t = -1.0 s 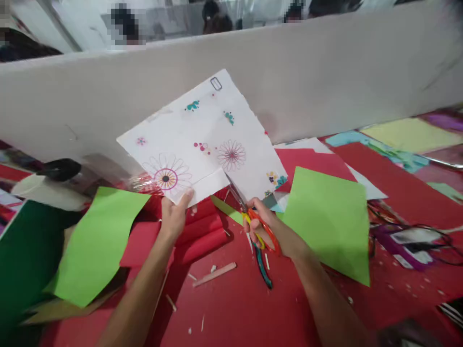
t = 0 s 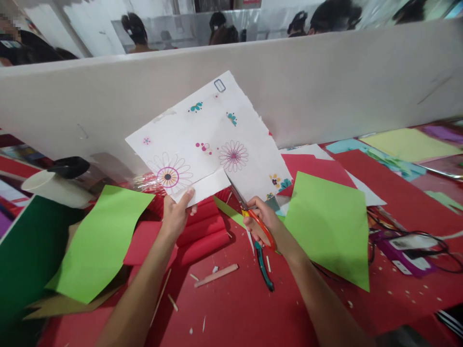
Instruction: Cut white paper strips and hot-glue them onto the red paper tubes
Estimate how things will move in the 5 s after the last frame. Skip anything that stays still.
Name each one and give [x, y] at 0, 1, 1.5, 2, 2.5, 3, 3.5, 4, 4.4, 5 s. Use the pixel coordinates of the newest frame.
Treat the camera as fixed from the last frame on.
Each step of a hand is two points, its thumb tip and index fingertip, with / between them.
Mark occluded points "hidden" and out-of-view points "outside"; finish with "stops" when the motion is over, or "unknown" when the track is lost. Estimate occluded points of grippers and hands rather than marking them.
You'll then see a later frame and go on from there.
white floral-print sheet: [211, 141] [215, 135] [219, 143] [225, 138] [223, 138] [226, 138] [223, 134] [225, 133] [196, 124] [216, 150]
scissors with red and yellow handles: [250, 213] [251, 212] [253, 213] [255, 210] [255, 208] [255, 211] [256, 211] [256, 213] [285, 200] [293, 209]
white paper strip: [208, 186] [212, 188] [216, 192] [219, 192] [219, 191] [218, 192] [220, 193] [218, 191] [197, 180] [218, 196]
left hand: [194, 189]/[193, 196] [199, 190]/[197, 195] [203, 194]/[200, 196] [205, 194]/[204, 202] [208, 192]/[205, 199] [204, 192]/[202, 199] [205, 195]/[204, 200] [203, 190]/[201, 200] [187, 185]/[189, 185] [209, 208]/[202, 198]
right hand: [238, 219]/[247, 213] [236, 216]/[244, 212] [237, 217]/[244, 216] [242, 213]/[244, 211] [240, 219]/[246, 213] [244, 213]/[244, 216] [245, 214]/[244, 216] [248, 213]/[245, 217] [284, 199]/[272, 200] [277, 193]/[274, 181]

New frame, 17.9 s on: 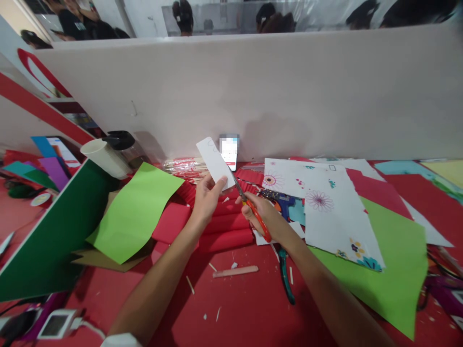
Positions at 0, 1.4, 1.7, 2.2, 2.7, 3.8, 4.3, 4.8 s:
white paper strip with faint petal marks: [216, 164] [221, 166] [222, 167] [225, 169] [227, 173] [224, 178] [225, 179] [227, 181]
left hand: [230, 176]/[228, 175] [233, 180]/[231, 182] [233, 180]/[232, 183] [237, 183]/[235, 186] [240, 185]/[237, 189] [226, 176]/[229, 181] [229, 177]/[230, 184] [232, 177]/[232, 186]
right hand: [236, 203]/[237, 206] [236, 200]/[234, 202] [235, 200]/[231, 200] [237, 199]/[231, 199] unknown

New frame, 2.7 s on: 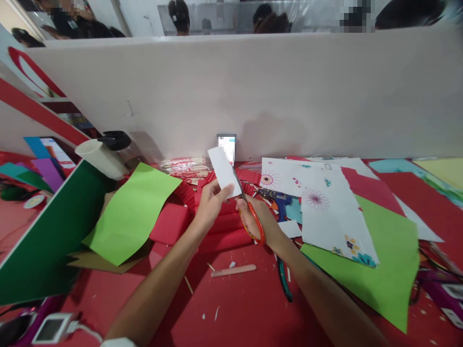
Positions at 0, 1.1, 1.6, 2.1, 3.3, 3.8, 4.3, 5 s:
white paper strip with faint petal marks: [224, 173] [222, 178] [223, 179] [225, 180] [226, 181] [226, 183] stops
left hand: [237, 184]/[234, 189] [223, 175]/[226, 180] [226, 176]/[228, 184] [229, 177]/[229, 186] [227, 177]/[229, 185] [229, 178]/[228, 189] [230, 179]/[228, 190] [233, 180]/[230, 192]

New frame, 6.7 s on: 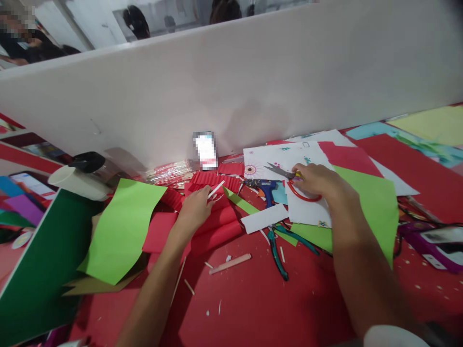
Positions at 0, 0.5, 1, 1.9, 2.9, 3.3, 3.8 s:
white paper strip with faint petal marks: [215, 190] [220, 191] [221, 192] [220, 188] [175, 184] [177, 173] [180, 181]
row of red paper tubes: [213, 219] [213, 219] [213, 219] [212, 218] [219, 198] [216, 185] [223, 180]
left hand: [211, 202]/[212, 198] [215, 198]/[216, 197] [212, 201]/[218, 196] [212, 199]/[214, 195] [172, 199]/[171, 191] [181, 186]/[182, 179] [194, 179]/[194, 178]
right hand: [295, 180]/[295, 174] [252, 191]/[245, 186] [234, 201]/[230, 197] [224, 204]/[227, 197] [233, 188]/[235, 181] [238, 181]/[240, 180] [245, 170]/[247, 167]

